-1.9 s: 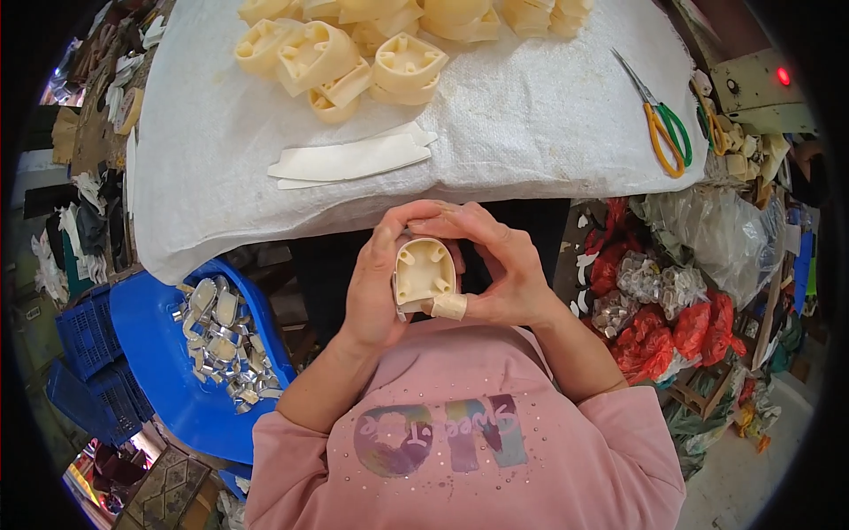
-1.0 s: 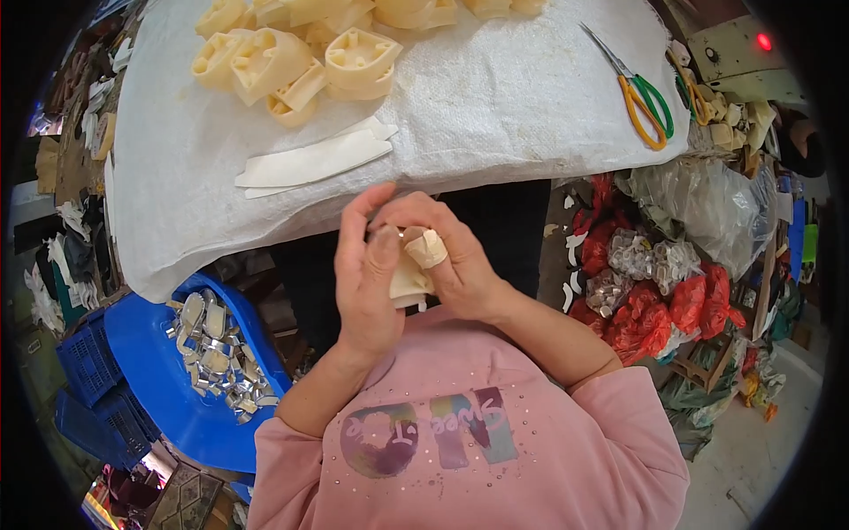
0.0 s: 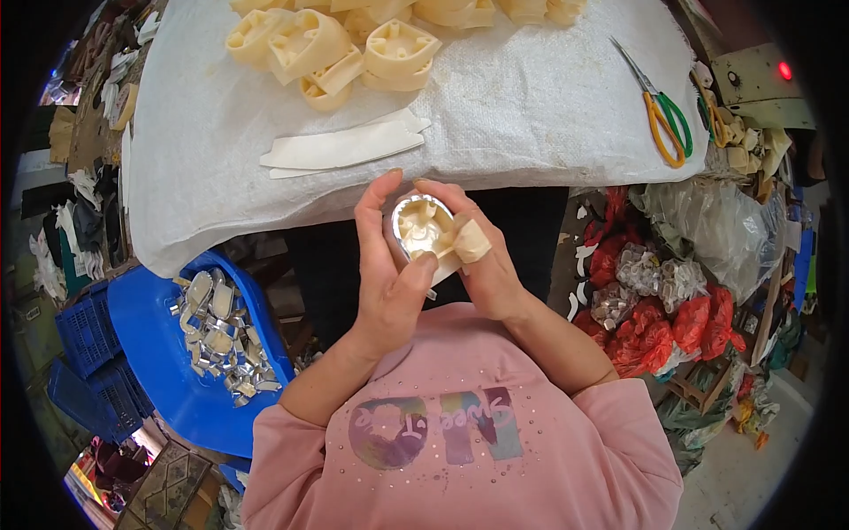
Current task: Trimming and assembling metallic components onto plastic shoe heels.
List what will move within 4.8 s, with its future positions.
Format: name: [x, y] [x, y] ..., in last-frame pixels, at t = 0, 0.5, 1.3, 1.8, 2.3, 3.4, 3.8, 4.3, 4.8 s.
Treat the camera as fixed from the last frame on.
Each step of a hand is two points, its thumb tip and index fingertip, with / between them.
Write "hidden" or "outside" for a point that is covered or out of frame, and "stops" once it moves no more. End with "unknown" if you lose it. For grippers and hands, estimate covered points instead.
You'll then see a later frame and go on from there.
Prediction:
cream plastic heel with silver wrap: [422, 236] [414, 234] [429, 229] [437, 254] [437, 238] [421, 215] [356, 202] [396, 219] [448, 201]
left hand: [425, 256]/[398, 181] [320, 209]/[399, 166] [456, 264]/[414, 193] [449, 271]/[440, 206] [450, 245]/[416, 200] [435, 232]/[399, 162] [302, 217]/[361, 149] [367, 248]/[377, 159] [472, 246]/[440, 154]
right hand: [452, 226]/[416, 189] [484, 207]/[414, 179] [453, 215]/[453, 196] [445, 220]/[444, 229] [457, 206]/[431, 199] [480, 201]/[437, 173] [464, 223]/[456, 178] [477, 210]/[485, 184] [669, 134]/[662, 96]

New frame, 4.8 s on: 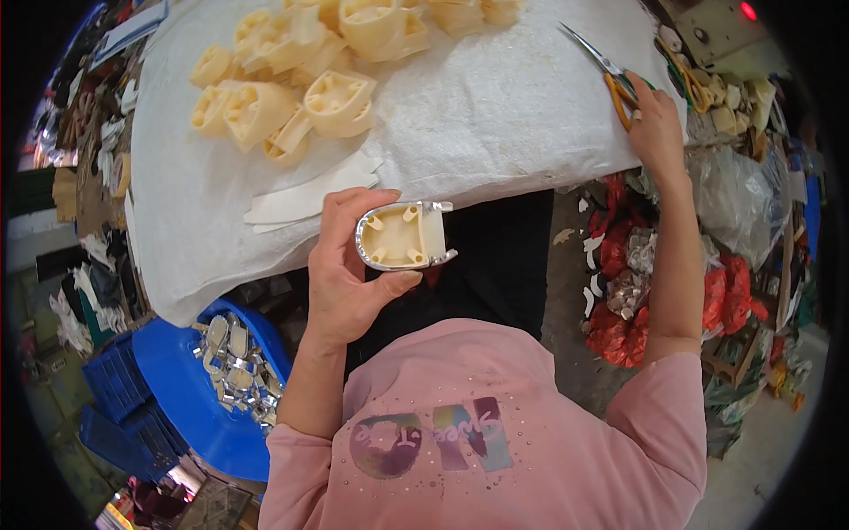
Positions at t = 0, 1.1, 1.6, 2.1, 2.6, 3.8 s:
cream plastic heel with silver wrap: [401, 236] [438, 173] stops
scissors with green and orange handles: [616, 77] [526, 228] [520, 246] [603, 212] [567, 213] [599, 182]
left hand: [427, 276]/[390, 192] [428, 203]/[430, 141] stops
right hand: [644, 112]/[629, 74] [507, 265]/[488, 240] [496, 285]/[484, 252] [555, 261]/[579, 188] [552, 241]/[558, 205] [578, 227]/[594, 174]

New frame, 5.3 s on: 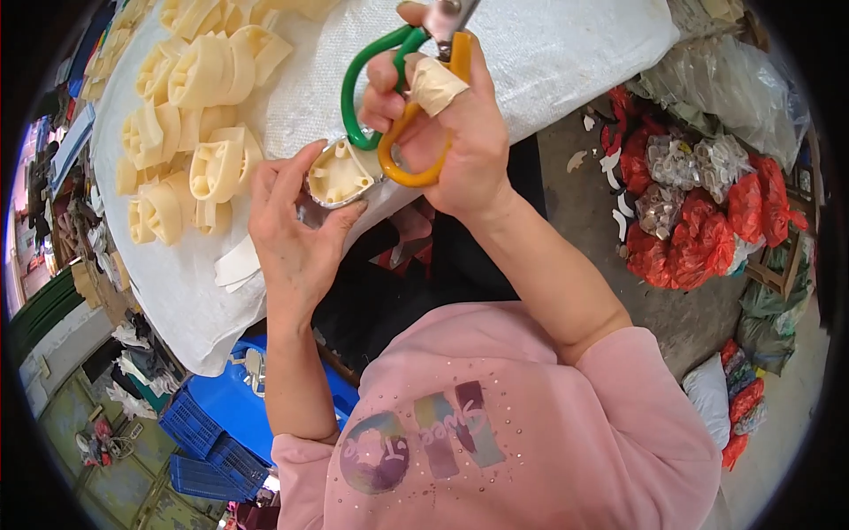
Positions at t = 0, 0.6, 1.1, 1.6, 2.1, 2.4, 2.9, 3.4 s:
cream plastic heel with silver wrap: [341, 174] [344, 170] [349, 165] stops
scissors with green and orange handles: [440, 40] [471, 23] [366, 40] [362, 38] [339, 46] [345, 44] [349, 36] [411, 79]
left hand: [349, 209]/[325, 146] [352, 205]/[321, 147] [357, 201]/[321, 143] [359, 201]/[323, 144] [362, 202]/[325, 142] [361, 197]/[325, 138] stops
right hand: [413, 68]/[398, 18] [436, 31]/outside outside [339, 23]/outside [324, 85]/[294, 38] [328, 79]/[298, 33] [337, 69]/[311, 31] [395, 133]/[365, 70]

